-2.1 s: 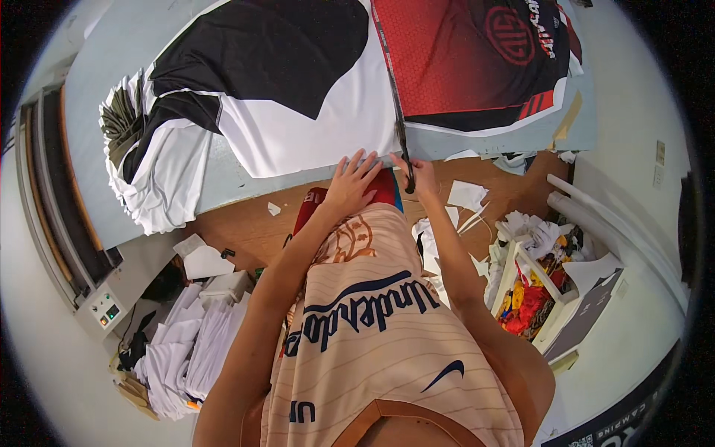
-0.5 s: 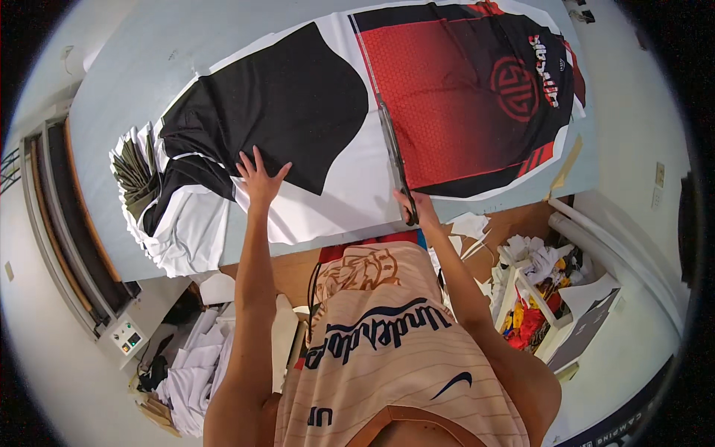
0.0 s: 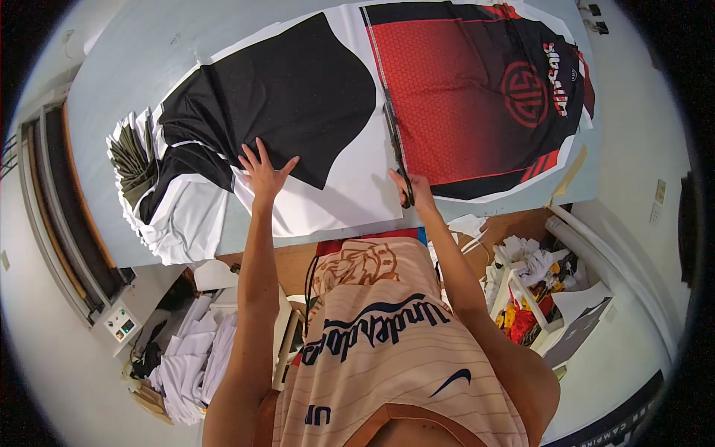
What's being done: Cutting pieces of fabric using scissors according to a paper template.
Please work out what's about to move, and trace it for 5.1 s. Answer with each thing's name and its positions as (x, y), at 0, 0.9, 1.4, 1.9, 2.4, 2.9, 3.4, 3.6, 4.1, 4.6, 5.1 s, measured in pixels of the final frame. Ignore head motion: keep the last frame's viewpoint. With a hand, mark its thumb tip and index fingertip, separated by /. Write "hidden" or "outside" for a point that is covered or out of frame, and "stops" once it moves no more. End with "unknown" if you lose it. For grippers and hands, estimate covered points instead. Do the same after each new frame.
large black-handled scissors: (399, 156) (389, 116) (383, 93) (377, 61) (417, 100) (508, 250) (517, 296) (519, 311) (516, 270) (497, 263) (301, 102)
red and black printed jersey panel: (475, 101) (475, 101) (475, 101) (475, 101) (475, 101) (471, 78) (352, 219) (406, 221) (171, 69) (125, 149) (164, 148)
right hand: (388, 173)/(401, 190) (376, 126)/(390, 145) (368, 101)/(384, 120) (360, 70)/(378, 90) (403, 126)/(413, 137) (481, 256)/(476, 259) (510, 263)/(508, 260) (496, 194)/(491, 194) (509, 257)/(501, 260) (472, 262)/(468, 262) (321, 131)/(339, 116)

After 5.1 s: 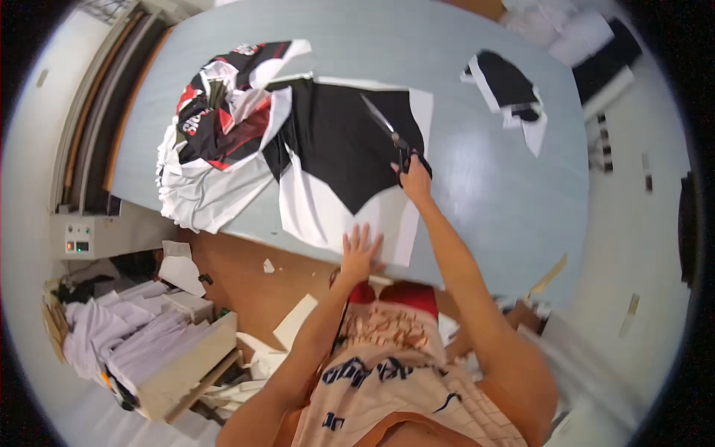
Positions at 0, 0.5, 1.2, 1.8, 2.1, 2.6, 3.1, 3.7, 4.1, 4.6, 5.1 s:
large black-handled scissors: (395, 139) (495, 152) (562, 223) (573, 248) (541, 251) (537, 278) (456, 260) (416, 274) (339, 314) (318, 301) (334, 282)
red and black printed jersey panel: (229, 110) (229, 110) (229, 110) (229, 110) (229, 110) (229, 110) (251, 99) (246, 95) stops
long white fabric sheet with black and olive panels: (307, 156) (354, 166) (399, 198) (416, 209) (409, 206) (409, 206) (409, 206) (395, 199) (390, 202) stops
left hand: (386, 263)/(384, 232) (498, 275)/(495, 246) (442, 241)/(423, 219) (469, 280)/(455, 256) (414, 256)/(399, 237) (336, 164)/(335, 146) (274, 118)/(263, 106) (347, 109)/(346, 87) (282, 194)/(282, 169) (269, 200)/(270, 175) (305, 257)/(312, 234)
right hand: (399, 165)/(415, 162) (501, 173)/(511, 161) (554, 238)/(562, 236) (564, 263)/(571, 264) (532, 267)/(537, 266) (524, 288)/(528, 292) (441, 279)/(449, 278) (395, 299)/(403, 305) (325, 333)/(328, 339) (307, 320)/(308, 327) (323, 299)/(322, 309)

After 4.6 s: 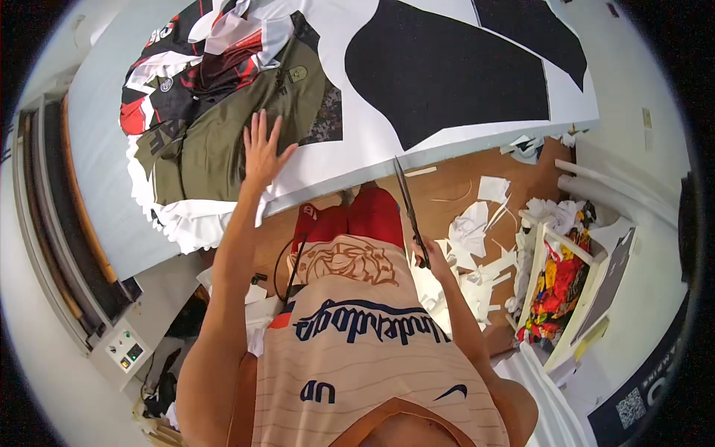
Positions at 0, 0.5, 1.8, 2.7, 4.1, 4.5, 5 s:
large black-handled scissors: (411, 216) (416, 187) (406, 181) (412, 186) (404, 150) (392, 148) (387, 147)
left hand: (296, 144)/(282, 117) (374, 178)/(369, 150) unknown
right hand: (413, 242)/(416, 249) (416, 210)/(418, 221) (407, 205)/(411, 215) (413, 212)/(422, 219) (415, 174)/(429, 178) (401, 172)/(417, 178) (386, 171)/(400, 182)

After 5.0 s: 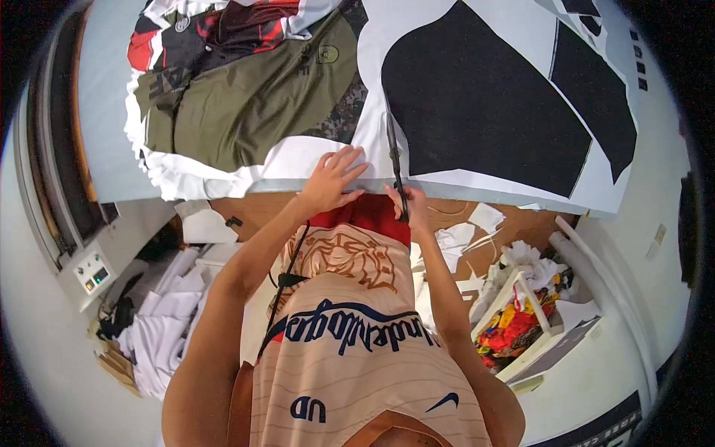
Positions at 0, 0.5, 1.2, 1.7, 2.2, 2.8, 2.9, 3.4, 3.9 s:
large black-handled scissors: (395, 162) (403, 156) (397, 127) (404, 99) (395, 87) (406, 71) (409, 73) (425, 59) (444, 63)
left hand: (360, 192)/(369, 164) (373, 138)/(381, 115) (420, 47)/(426, 24) (405, 47)/(417, 15) (401, 49)/(414, 14) stops
right hand: (385, 186)/(395, 201) (386, 177)/(391, 195) (374, 138)/(370, 166) (376, 98)/(364, 132) (367, 82)/(352, 110) (382, 62)/(365, 87) (384, 63)/(367, 86) (401, 51)/(380, 73) (423, 56)/(409, 81)

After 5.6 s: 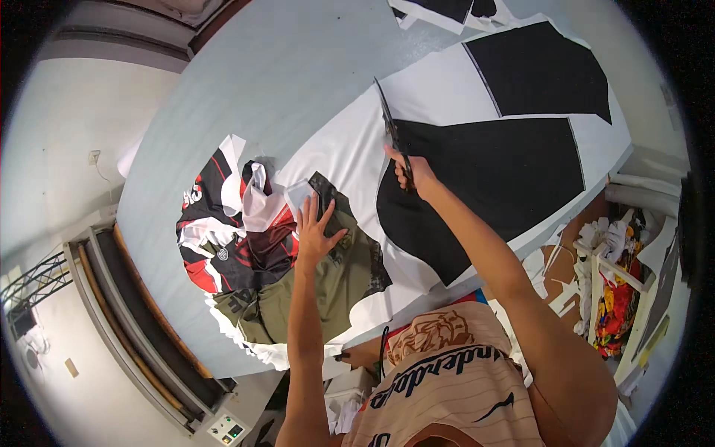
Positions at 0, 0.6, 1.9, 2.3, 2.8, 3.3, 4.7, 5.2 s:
large black-handled scissors: (394, 136) (530, 204) (592, 233) (590, 225) (591, 224) (592, 226) (591, 184) (587, 178)
left hand: (345, 231)/(332, 201) (441, 262)/(426, 246) (528, 252)/(518, 230) (526, 256)/(520, 235) (523, 257)/(516, 236) (523, 260)/(517, 238) stops
right hand: (384, 154)/(401, 174) (526, 228)/(532, 243) (592, 253)/(591, 264) (586, 242)/(584, 253) (588, 241)/(588, 254) (590, 243)/(592, 256) (589, 198)/(591, 211) (587, 191)/(590, 204)

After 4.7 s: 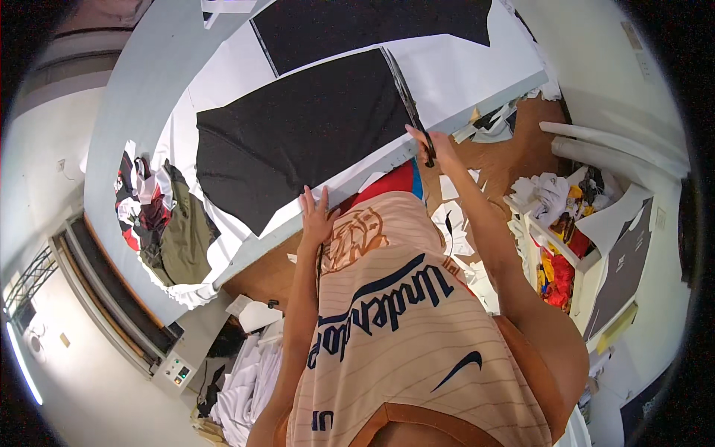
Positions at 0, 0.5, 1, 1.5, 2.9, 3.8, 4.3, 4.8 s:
large black-handled scissors: (412, 112) (406, 105) (419, 108) (406, 113) (389, 120) (366, 126) (344, 125) (328, 129)
left hand: (338, 210)/(326, 186) (338, 211)/(326, 186) (348, 165)/(333, 150) (379, 172)/(362, 150) (374, 193)/(361, 173) stops
right hand: (407, 129)/(422, 145) (403, 121)/(418, 136) (427, 131)/(442, 146) (427, 125)/(444, 127) (412, 129)/(427, 122) (381, 136)/(397, 130) (362, 136)/(381, 127) (342, 136)/(362, 127)

